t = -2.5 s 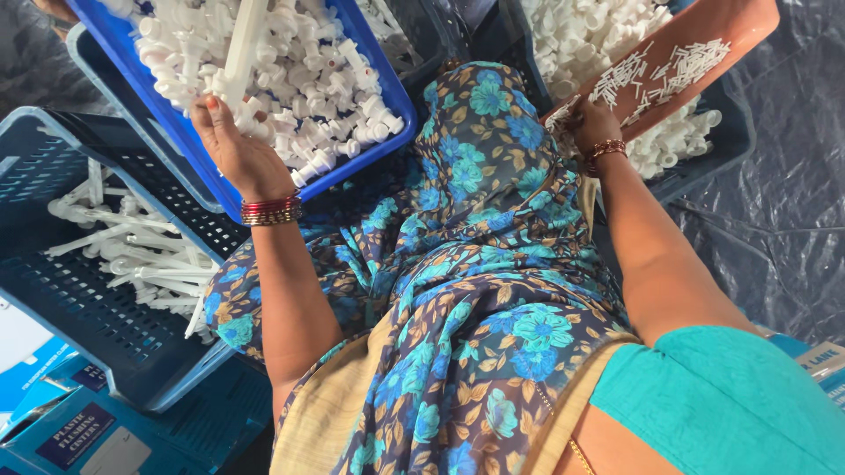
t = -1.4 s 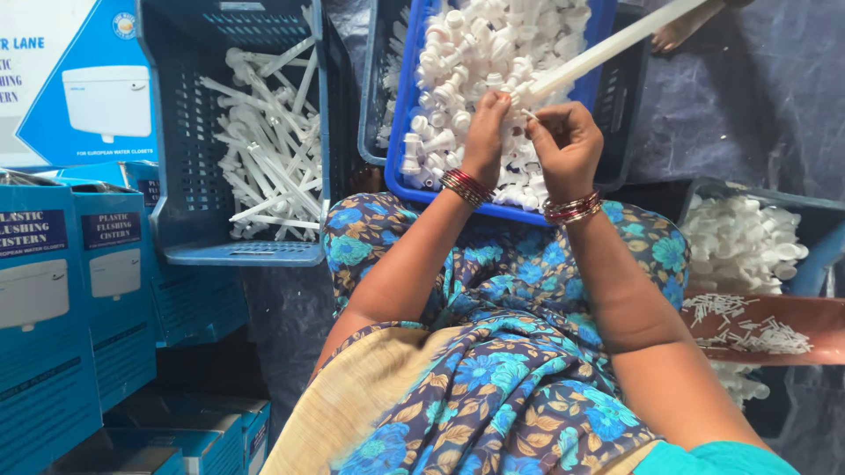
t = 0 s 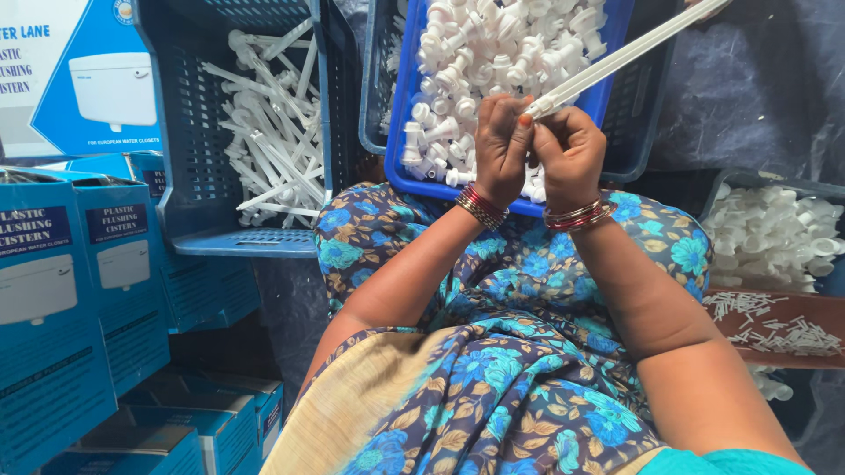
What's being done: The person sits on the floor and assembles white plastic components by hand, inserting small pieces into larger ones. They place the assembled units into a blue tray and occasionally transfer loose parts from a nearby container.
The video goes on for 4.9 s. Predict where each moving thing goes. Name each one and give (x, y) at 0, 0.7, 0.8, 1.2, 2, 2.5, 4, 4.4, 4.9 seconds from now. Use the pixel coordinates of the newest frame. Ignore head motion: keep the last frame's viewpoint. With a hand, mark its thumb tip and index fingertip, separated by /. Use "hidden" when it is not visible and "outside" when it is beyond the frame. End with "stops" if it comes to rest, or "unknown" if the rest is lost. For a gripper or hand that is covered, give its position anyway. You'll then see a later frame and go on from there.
blue plastic tray of white fittings: (508, 75) (508, 75) (508, 75) (508, 75) (508, 75) (508, 75) (486, 51) (460, 59) (464, 55)
long white plastic lever arm: (621, 58) (617, 134) (618, 139) (627, 141) (255, 130) hidden hidden hidden hidden
left hand: (526, 117)/(530, 103) (531, 122)/(527, 107) (531, 124)/(527, 108) (525, 124)/(528, 116) (360, 67)/(307, 80) (443, 67)/(404, 58) (371, 69)/(360, 80) (351, 67)/(331, 81) (372, 70)/(331, 70)
right hand: (536, 124)/(538, 127) (516, 150)/(538, 109) (515, 149)/(540, 115) (521, 135)/(544, 123) (558, 101)/(577, 75) (489, 163)/(483, 126) (562, 55)/(561, 77) (528, 67)/(538, 81) (530, 65)/(541, 78)

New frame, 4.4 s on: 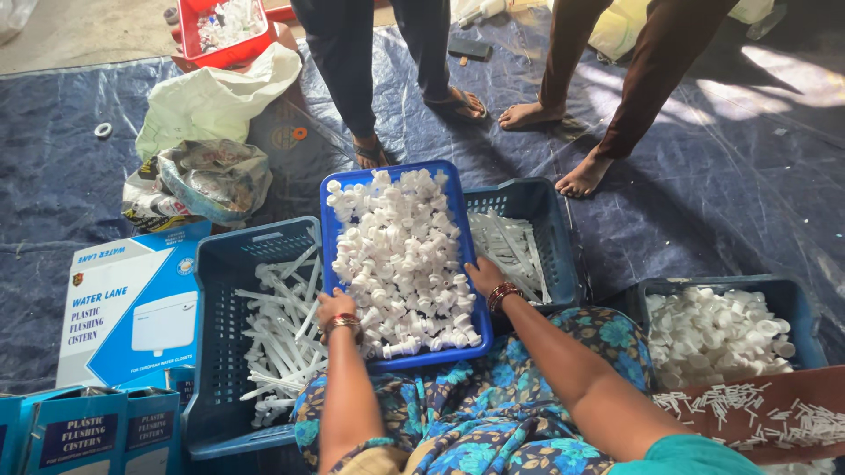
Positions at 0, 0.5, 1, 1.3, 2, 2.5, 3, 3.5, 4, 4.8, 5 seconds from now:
left hand: (336, 284)/(323, 296) (351, 283)/(323, 289) (355, 279)/(324, 282) stops

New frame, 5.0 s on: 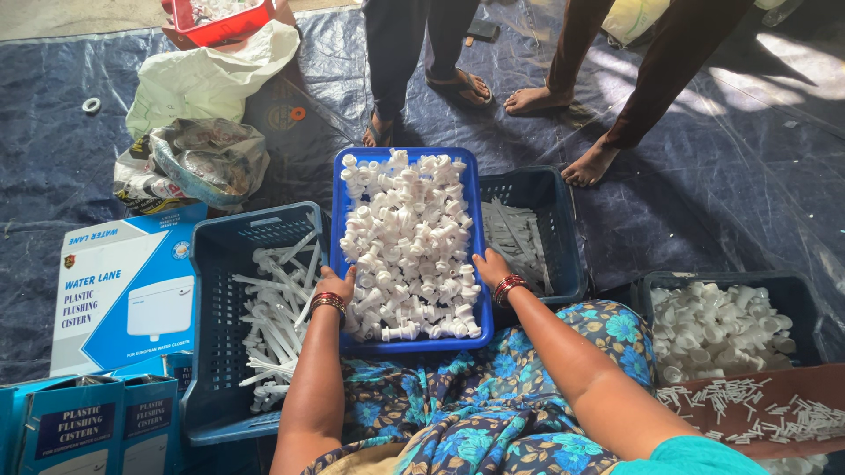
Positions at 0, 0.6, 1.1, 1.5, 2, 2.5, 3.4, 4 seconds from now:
blue plastic tray of white fittings: (409, 248) (408, 249) (408, 248) (408, 248) (409, 248) (408, 256) (398, 261) (398, 264)
bunch of white plastic lever arms: hidden hidden hidden hidden hidden hidden (512, 242) (529, 234)
left hand: (357, 265)/(322, 267) (356, 265)/(321, 266) (356, 264)/(321, 266) (356, 262)/(320, 264) (358, 262)/(321, 263) (344, 276)/(325, 283) (329, 278)/(322, 284) (327, 277)/(319, 282)
right hand: (466, 247)/(480, 254) (465, 248)/(478, 254) (465, 247)/(478, 253) (465, 246)/(478, 252) (467, 245)/(480, 250) (472, 260)/(485, 265) (501, 298)/(502, 253) (510, 229)/(515, 221)

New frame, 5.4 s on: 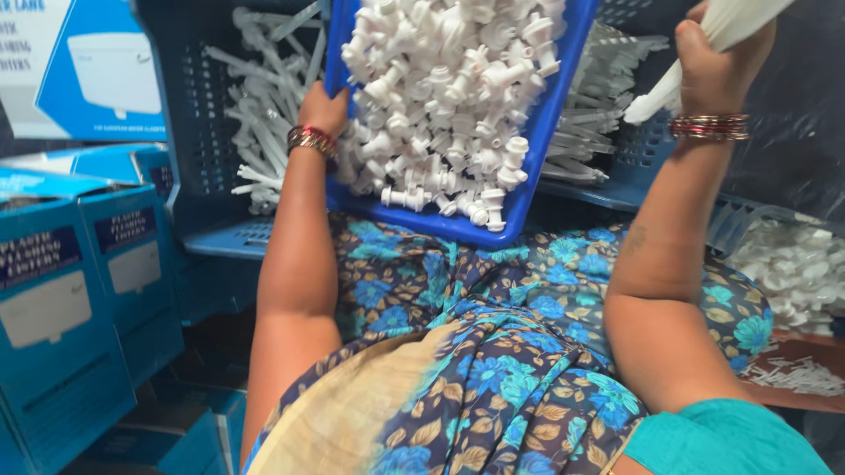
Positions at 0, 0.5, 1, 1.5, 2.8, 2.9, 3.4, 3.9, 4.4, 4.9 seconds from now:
blue plastic tray of white fittings: (452, 99) (458, 82) (458, 84) (466, 88) (466, 98) (465, 96) (466, 96) (458, 106) (437, 109) (436, 106)
bunch of white plastic lever arms: (713, 40) outside (453, 10) (451, 40) (438, 61) (436, 101) (484, 1) (486, 13) stops
left hand: (346, 89)/(330, 90) (352, 84)/(332, 83) (352, 85)/(333, 84) (341, 101)/(333, 82) (354, 123)/(345, 92) (352, 127)/(347, 92) (353, 127)/(346, 92) (348, 132)/(348, 97) (330, 138)/(337, 105) (330, 140)/(337, 105)
right hand: (686, 34)/(702, 19) (448, 14)/outside (445, 50)/outside (453, 73)/(434, 13) (472, 88)/(446, 44) (462, 117)/(435, 77) (474, 39)/outside unknown

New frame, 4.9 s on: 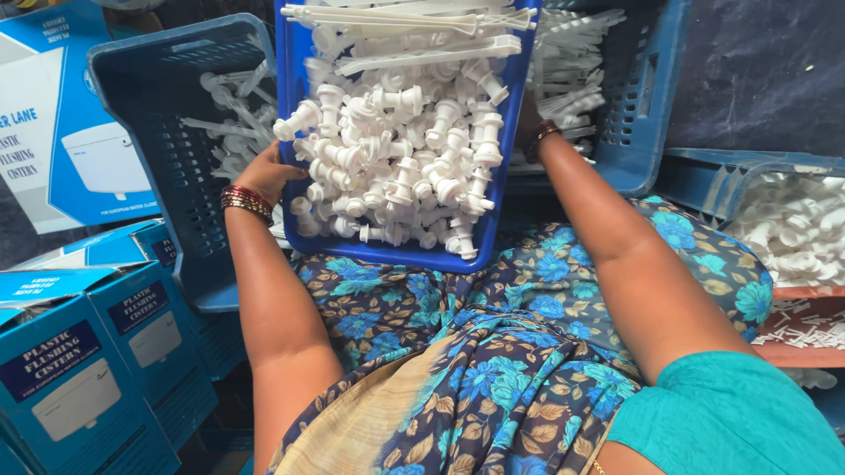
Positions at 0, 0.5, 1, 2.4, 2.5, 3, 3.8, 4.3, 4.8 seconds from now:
blue plastic tray of white fittings: (403, 119) (404, 122) (404, 124) (406, 120) (406, 120) (400, 118) (416, 98) (419, 93) (416, 86)
bunch of white plastic lever arms: hidden hidden hidden (556, 101) (556, 98) (574, 91) (463, 14) (381, 2) outside
left hand: (307, 174)/(307, 140) (310, 172)/(309, 134) (309, 173)/(308, 135) (309, 170)/(307, 134) (309, 170)/(308, 134) (306, 171)/(304, 134) (317, 157)/(312, 116) stops
right hand: (481, 106)/(480, 85) (508, 160)/(504, 111) (541, 149)/(540, 94) (549, 163)/(519, 128) (547, 159)/(524, 125) (559, 129)/(560, 100) (434, 51)/(421, 22) (379, 27)/outside outside

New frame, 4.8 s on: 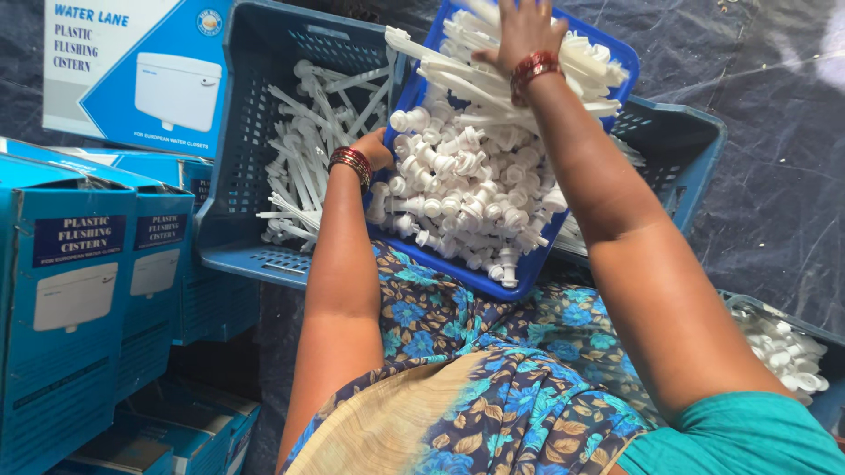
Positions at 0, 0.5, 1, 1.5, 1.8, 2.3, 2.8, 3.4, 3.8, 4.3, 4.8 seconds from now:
blue plastic tray of white fittings: (499, 148) (504, 149) (506, 153) (499, 154) (497, 156) (494, 159) (471, 168) (467, 174) (470, 173) (479, 170) (496, 163)
bunch of white plastic lever arms: (508, 73) (519, 72) (538, 81) (547, 79) (543, 85) (526, 113) stops
bunch of white plastic lever arms: hidden hidden hidden hidden hidden hidden (580, 234) (560, 239) (564, 237) (694, 209) (575, 118)
left hand: (397, 166)/(399, 134) (399, 160)/(402, 130) (400, 161)/(405, 136) (398, 165)/(404, 137) (398, 165)/(402, 136) (394, 169)/(401, 141) (378, 178)/(388, 149) (377, 179)/(388, 149) (378, 179)/(387, 149) (386, 176)/(395, 148) (394, 171)/(402, 141)
right hand: (479, 51)/(507, 7) (408, 85)/(404, 32) (421, 92)/(408, 71) (443, 43)/(431, 23) (453, 94)/(445, 53) (586, 135)/(627, 131) (570, 221)/(573, 203) (554, 261)/(567, 243) (572, 262)/(576, 247) (697, 246)/(699, 222) (579, 154)/(582, 125)

